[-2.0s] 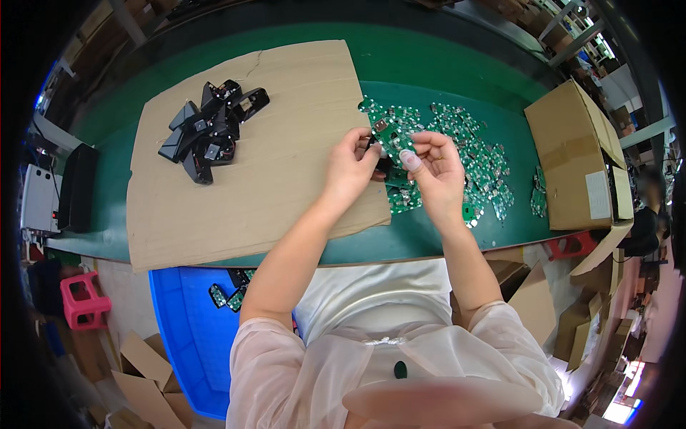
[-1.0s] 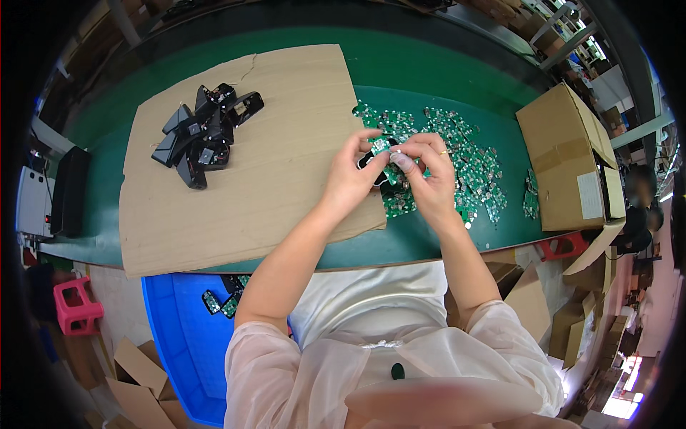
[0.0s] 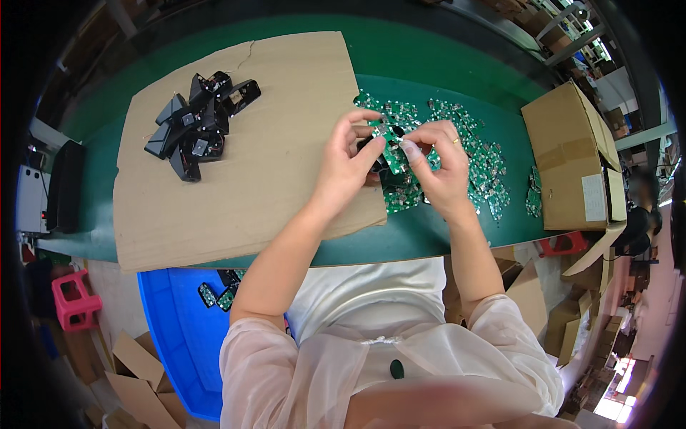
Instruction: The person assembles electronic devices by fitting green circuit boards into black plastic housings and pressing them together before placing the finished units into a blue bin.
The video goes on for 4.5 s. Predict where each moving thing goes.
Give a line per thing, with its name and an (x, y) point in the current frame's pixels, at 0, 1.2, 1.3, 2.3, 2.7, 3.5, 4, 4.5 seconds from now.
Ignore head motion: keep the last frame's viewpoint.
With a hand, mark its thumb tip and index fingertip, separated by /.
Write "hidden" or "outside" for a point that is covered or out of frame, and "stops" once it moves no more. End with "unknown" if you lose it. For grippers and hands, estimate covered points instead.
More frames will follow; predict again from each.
black plastic housing: (377, 151) (368, 149) (367, 149) (373, 150) (367, 152) (379, 150) (374, 148) (361, 167)
green circuit board: (392, 150) (387, 150) (386, 149) (392, 147) (394, 153) (396, 146) (392, 140) (365, 201)
left hand: (386, 133)/(386, 127) (377, 137)/(376, 126) (379, 138)/(376, 128) (381, 138)/(379, 126) (381, 134)/(379, 123) (384, 139)/(384, 125) (377, 136)/(378, 121) (364, 180)/(361, 157)
right hand: (408, 145)/(412, 140) (404, 157)/(401, 149) (402, 158)/(400, 150) (392, 145)/(392, 126) (420, 147)/(430, 115) (398, 142)/(398, 119) (413, 148)/(419, 125) (390, 217)/(387, 198)

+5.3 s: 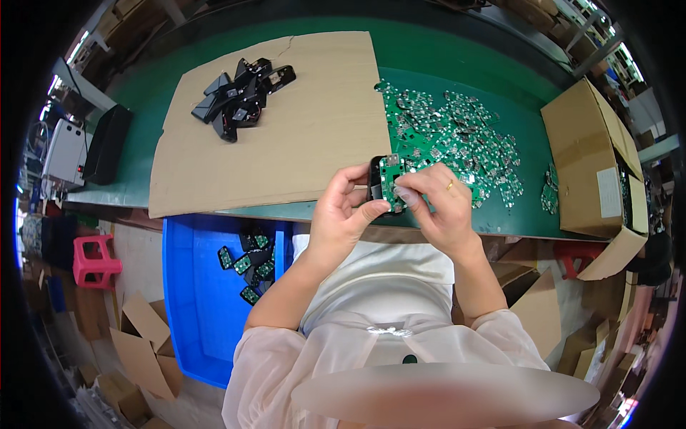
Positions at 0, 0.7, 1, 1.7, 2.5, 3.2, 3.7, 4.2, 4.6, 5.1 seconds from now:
black plastic housing: (384, 183) (369, 188) (356, 188) (273, 242) (251, 303) hidden hidden hidden hidden hidden
green circuit board: (392, 182) (370, 188) (357, 186) (267, 243) hidden hidden hidden hidden hidden hidden
black plastic housing: (247, 115) (247, 115) (247, 115) (247, 115) (271, 133) (375, 124) (387, 118) (398, 136) (391, 116) (380, 113)
green circuit board: hidden hidden hidden hidden hidden hidden (464, 124) (424, 130) (413, 129) (407, 110)
left hand: (388, 203)/(371, 166) (373, 202)/(357, 169) (358, 205)/(341, 174) (264, 244)/(256, 223) (247, 215)/(244, 200) (373, 125)/(373, 111) (383, 110)/(383, 103) (402, 129)/(409, 119) (390, 106)/(395, 103) (380, 104)/(382, 105)
right hand: (403, 188)/(405, 181) (383, 198)/(380, 189) (371, 196)/(367, 187) (284, 259)/(275, 225) (295, 139)/(287, 128) (391, 160)/(392, 147) (456, 124)/(463, 117) (441, 131)/(423, 120) (412, 116)/(412, 112) (424, 116)/(428, 94)

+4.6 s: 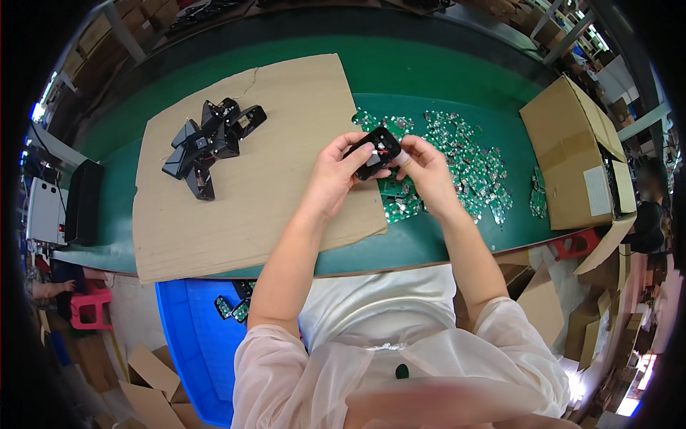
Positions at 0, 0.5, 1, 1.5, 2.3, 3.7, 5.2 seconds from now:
green circuit board: (397, 161) (392, 149) (387, 141) (379, 149) (393, 150) (390, 164) (380, 149)
left hand: (371, 142)/(376, 137) (360, 140)/(361, 139) (363, 138)/(363, 136) (379, 146)/(373, 149) (372, 141)/(372, 134) (383, 147)/(378, 127) (377, 155)/(370, 121)
right hand: (395, 149)/(393, 142) (410, 154)/(413, 128) (404, 146)/(409, 127) (390, 151)/(394, 133) (406, 151)/(412, 137) (399, 153)/(403, 148) (395, 156)/(394, 145)

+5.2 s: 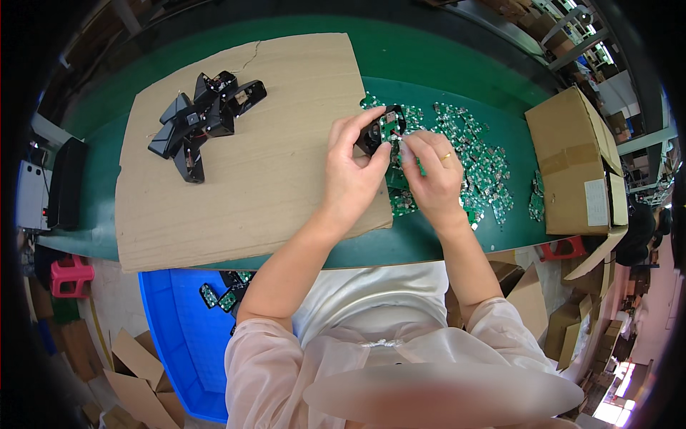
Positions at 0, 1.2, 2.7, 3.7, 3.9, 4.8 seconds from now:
black plastic housing: (377, 132) (373, 131) (376, 132) (387, 143) (387, 141) (352, 210)
green circuit board: (392, 139) (387, 135) (389, 134) (391, 164) (393, 163) (358, 209)
left hand: (388, 145)/(384, 109) (382, 141)/(375, 111) (388, 143)/(380, 114) (390, 146)/(388, 130) (388, 143)/(385, 125) (362, 227)/(339, 186)
right hand: (406, 148)/(408, 137) (398, 151)/(398, 138) (396, 138)/(396, 119) (399, 166)/(406, 152) (405, 168)/(404, 159) (370, 214)/(367, 208)

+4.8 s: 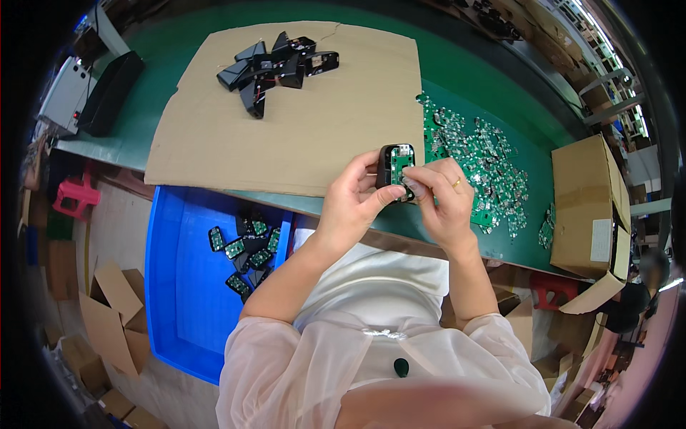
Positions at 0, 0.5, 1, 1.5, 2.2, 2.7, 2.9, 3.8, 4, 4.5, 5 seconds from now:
black plastic housing: (396, 173) (362, 199) (313, 258) (233, 223) hidden hidden hidden hidden hidden hidden hidden
green circuit board: (402, 172) (365, 197) (315, 258) (234, 221) hidden hidden hidden hidden hidden hidden hidden
black plastic housing: (253, 102) (253, 102) (253, 102) (253, 102) (256, 102) (381, 148) (407, 150) (401, 117) (399, 113) (409, 123) (412, 128)
green circuit board: hidden hidden hidden hidden hidden hidden hidden (451, 138) (450, 137) (430, 123) (439, 114)
left hand: (402, 187)/(389, 152) (364, 212)/(350, 176) (313, 264)/(301, 240) (229, 217)/(224, 217) (259, 88)/(239, 81) (382, 135)/(376, 130) (400, 122)/(395, 125) (396, 112)/(394, 107) (398, 107)/(397, 103) (408, 115)/(408, 110) (411, 119)/(412, 112)
right hand: (410, 180)/(411, 171) (375, 211)/(375, 196) (324, 271)/(315, 228) (342, 249)/(334, 237) (359, 242)/(354, 235) (395, 165)/(407, 146) (402, 169)/(408, 158) (450, 133)/(451, 126) (449, 136)/(455, 131) (443, 131)/(444, 115) (446, 118)/(453, 100)

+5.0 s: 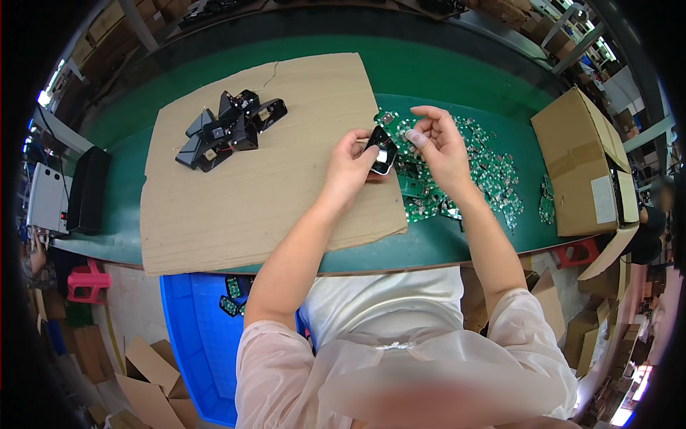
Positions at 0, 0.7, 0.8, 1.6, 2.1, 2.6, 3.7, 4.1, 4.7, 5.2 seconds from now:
green circuit board: (402, 131) (390, 150) (394, 156) (401, 164) (393, 151) stops
left hand: (376, 144)/(374, 135) (387, 143)/(386, 137) (389, 147)/(388, 139) (393, 150)/(392, 142) (387, 144)/(381, 130) stops
right hand: (410, 133)/(412, 111) (404, 153)/(403, 138) (400, 156)/(402, 147) (407, 155)/(411, 150) (406, 157)/(407, 150) (408, 158)/(404, 149) stops

